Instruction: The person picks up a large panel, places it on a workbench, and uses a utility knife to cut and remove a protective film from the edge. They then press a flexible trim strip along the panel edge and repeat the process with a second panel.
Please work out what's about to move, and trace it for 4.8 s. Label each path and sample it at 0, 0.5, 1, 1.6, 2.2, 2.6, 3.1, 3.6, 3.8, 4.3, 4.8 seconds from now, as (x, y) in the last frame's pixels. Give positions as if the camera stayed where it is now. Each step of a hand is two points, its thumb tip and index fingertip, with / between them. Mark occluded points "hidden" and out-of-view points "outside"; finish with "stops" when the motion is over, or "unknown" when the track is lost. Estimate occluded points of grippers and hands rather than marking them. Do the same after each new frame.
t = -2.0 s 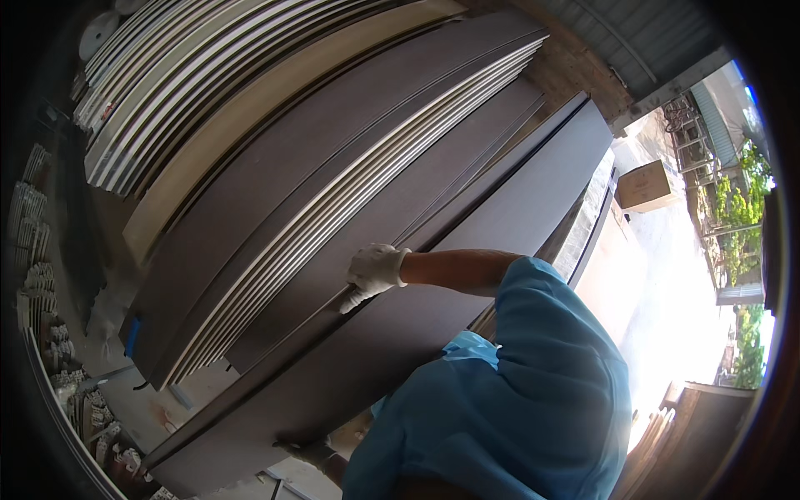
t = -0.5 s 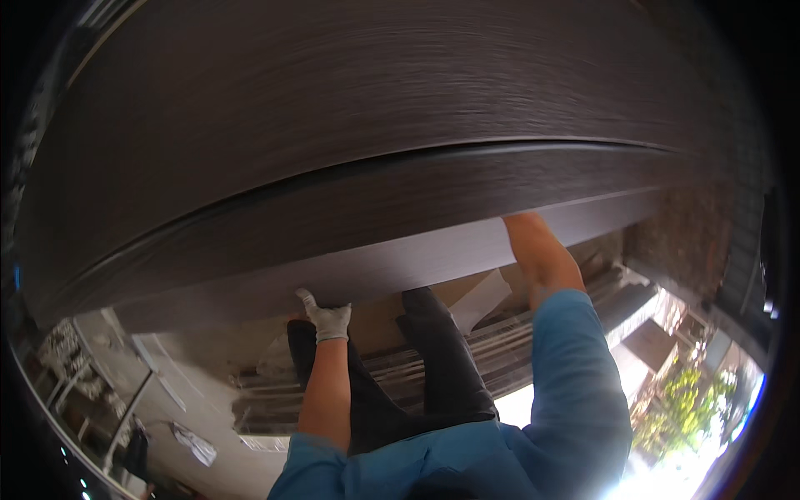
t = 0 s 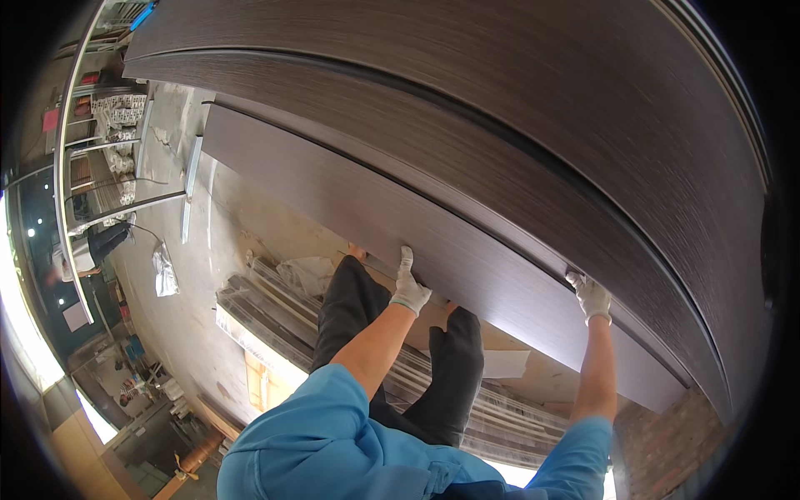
long dark brown wood-grain panel: (450, 256) (498, 295) (530, 317) (484, 284) (207, 189) (149, 197) (154, 177) (140, 158) (65, 195) stops
blue utility knife: (142, 16) (142, 16) (142, 16) (142, 16) (142, 16) (142, 16) (142, 16) (142, 16) (142, 16) outside (136, 82)
left hand: (404, 248)/(413, 252) (395, 248)/(416, 248) (397, 234)/(402, 242) (394, 247)/(392, 257) (291, 284)/(300, 282) (267, 324)/(279, 324) (244, 306)/(258, 305) (224, 296)/(235, 296) (202, 280)/(212, 280) (154, 244)/(164, 244) (57, 199)/(60, 198)
right hand: (570, 275)/(587, 269) (592, 331)/(606, 337) (564, 343)/(553, 348) (570, 346)/(579, 352) (339, 170)/(351, 158) (227, 154)/(227, 138) (235, 156)/(244, 143) (226, 162)/(221, 145) (165, 122)/(165, 110) outside (150, 77)/(152, 79)

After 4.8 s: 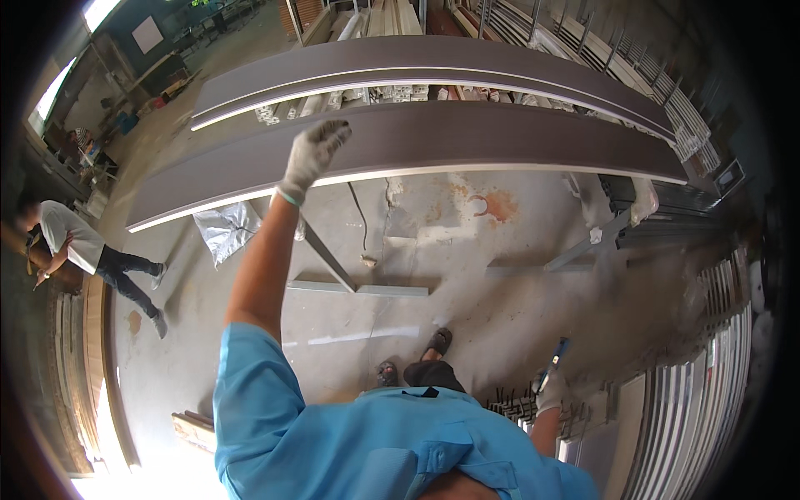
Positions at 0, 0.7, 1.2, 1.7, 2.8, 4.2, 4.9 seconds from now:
blue utility knife: (554, 364) (543, 274) (525, 172) (529, 177) (676, 180) (691, 164) (671, 142)
long dark brown wood-grain panel: (406, 136) (444, 173) (439, 167) (432, 192) (642, 160) stops
flexible black trim strip: hidden hidden hidden hidden (565, 121) (615, 137) (611, 130)
left hand: (345, 131)/(342, 125) (337, 131)/(336, 128) (346, 133)/(357, 138) (343, 144)/(354, 143) (477, 109)/(480, 111) (646, 149)/(643, 146) (643, 144)/(641, 141)
right hand: (551, 362)/(548, 365) (537, 269)/(534, 270) (517, 165)/(521, 162) (521, 175)/(525, 176) (673, 169)/(677, 162) (681, 160)/(680, 159) (665, 146)/(664, 145)

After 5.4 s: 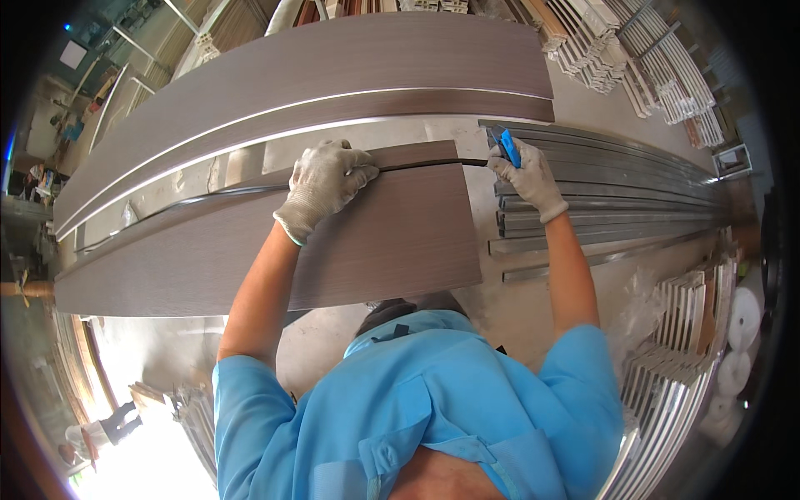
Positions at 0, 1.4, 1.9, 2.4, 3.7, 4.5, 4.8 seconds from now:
blue utility knife: (509, 151) (492, 163) (480, 131) (459, 153) (482, 143) (423, 157) (486, 145)
flexible black trim strip: (219, 194) (265, 176) (256, 173) (212, 191) (270, 196) (263, 196) (270, 204)
left hand: (372, 173)/(367, 165) (457, 195)/(445, 164) (429, 184)/(418, 167) (276, 183)/(271, 171) (228, 211)/(223, 208) (226, 202)/(223, 203) (222, 205)/(218, 204)
right hand: (486, 159)/(493, 159) (477, 171)/(475, 177) (483, 140)/(469, 120) (451, 162)/(437, 147) (486, 150)/(470, 131) (428, 164)/(417, 152) (490, 169)/(480, 142)

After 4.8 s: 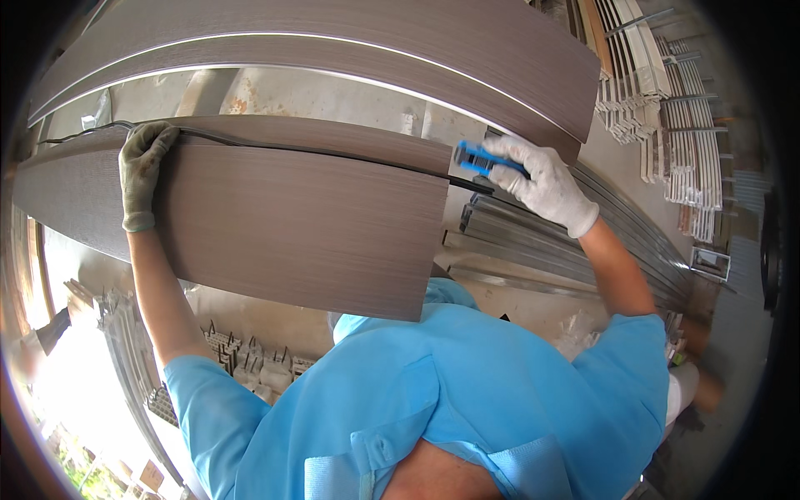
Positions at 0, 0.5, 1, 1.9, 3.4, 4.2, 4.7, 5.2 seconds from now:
blue utility knife: (490, 162) (480, 199) (377, 129) (173, 122) (191, 116) (78, 188) (90, 215) (133, 147)
flexible black trim strip: (225, 140) (227, 143) (162, 132) (152, 137) (128, 134) (86, 144) stops
left hand: (172, 132)/(169, 128) (173, 131)/(171, 126) (127, 132)/(127, 124) (105, 130)/(105, 127) (75, 139)/(76, 135) (53, 199)/(80, 171) (68, 222)/(92, 199) (80, 178)/(85, 151)
right hand: (482, 192)/(485, 154) (454, 207)/(458, 200) (368, 146)/(390, 113) (171, 130)/(193, 113) (179, 119)/(206, 102) (85, 206)/(94, 176) (99, 225)/(101, 202) (125, 172)/(146, 145)

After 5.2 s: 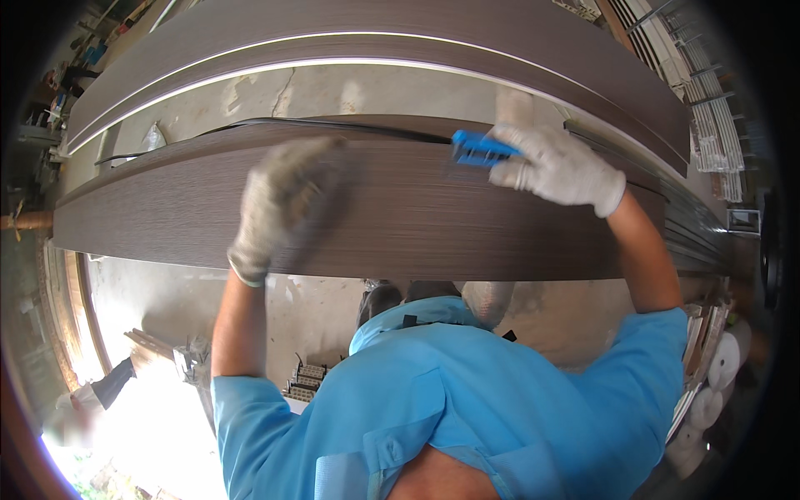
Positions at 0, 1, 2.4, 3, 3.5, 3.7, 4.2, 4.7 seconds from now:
blue utility knife: (485, 150) (520, 143) (470, 130) (308, 130) (218, 134) (275, 115) (342, 107) (342, 131)
flexible black trim strip: (362, 127) (399, 142) (324, 142) (245, 148) (198, 155) (205, 153) (221, 151) (242, 155)
left hand: (330, 177)/(336, 138) (225, 145)/(219, 143) (230, 145)/(224, 141) (165, 149)/(162, 149) (163, 150)/(163, 146) (124, 172)/(127, 169) (115, 175)/(116, 172) (127, 168)/(127, 169)
right hand: (491, 177)/(496, 151) (515, 145)/(540, 137) (474, 141)/(472, 115) (312, 135)/(313, 117) (219, 140)/(224, 123) (270, 124)/(280, 103) (332, 117)/(355, 98) (343, 139)/(346, 115)

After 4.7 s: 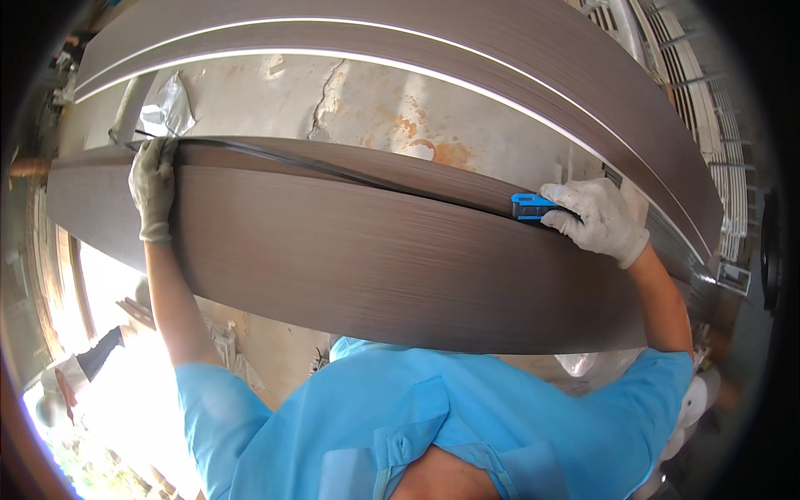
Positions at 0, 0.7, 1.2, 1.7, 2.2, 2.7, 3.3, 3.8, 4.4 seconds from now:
blue utility knife: (541, 209) (450, 178) (251, 143) (274, 146) (278, 151) (275, 154) (141, 150) (292, 156) (197, 147)
flexible black trim strip: (419, 192) (389, 184) (337, 172) (239, 163) (198, 170) (231, 169) (260, 170) (194, 169) (138, 166)
left hand: (171, 142)/(167, 140) (187, 139)/(183, 139) (187, 137)/(185, 136) (109, 158)/(111, 160) (101, 170)/(100, 165) (107, 161)/(109, 155) (111, 151)/(110, 149) (112, 151)/(111, 149) (70, 159)/(72, 158)
right hand: (544, 222)/(545, 191) (452, 189)/(447, 156) (264, 149)/(278, 130) (276, 153)/(279, 132) (276, 160)/(281, 134) (275, 162)/(280, 138) (149, 155)/(165, 140) (286, 168)/(295, 143) (189, 155)/(204, 133)

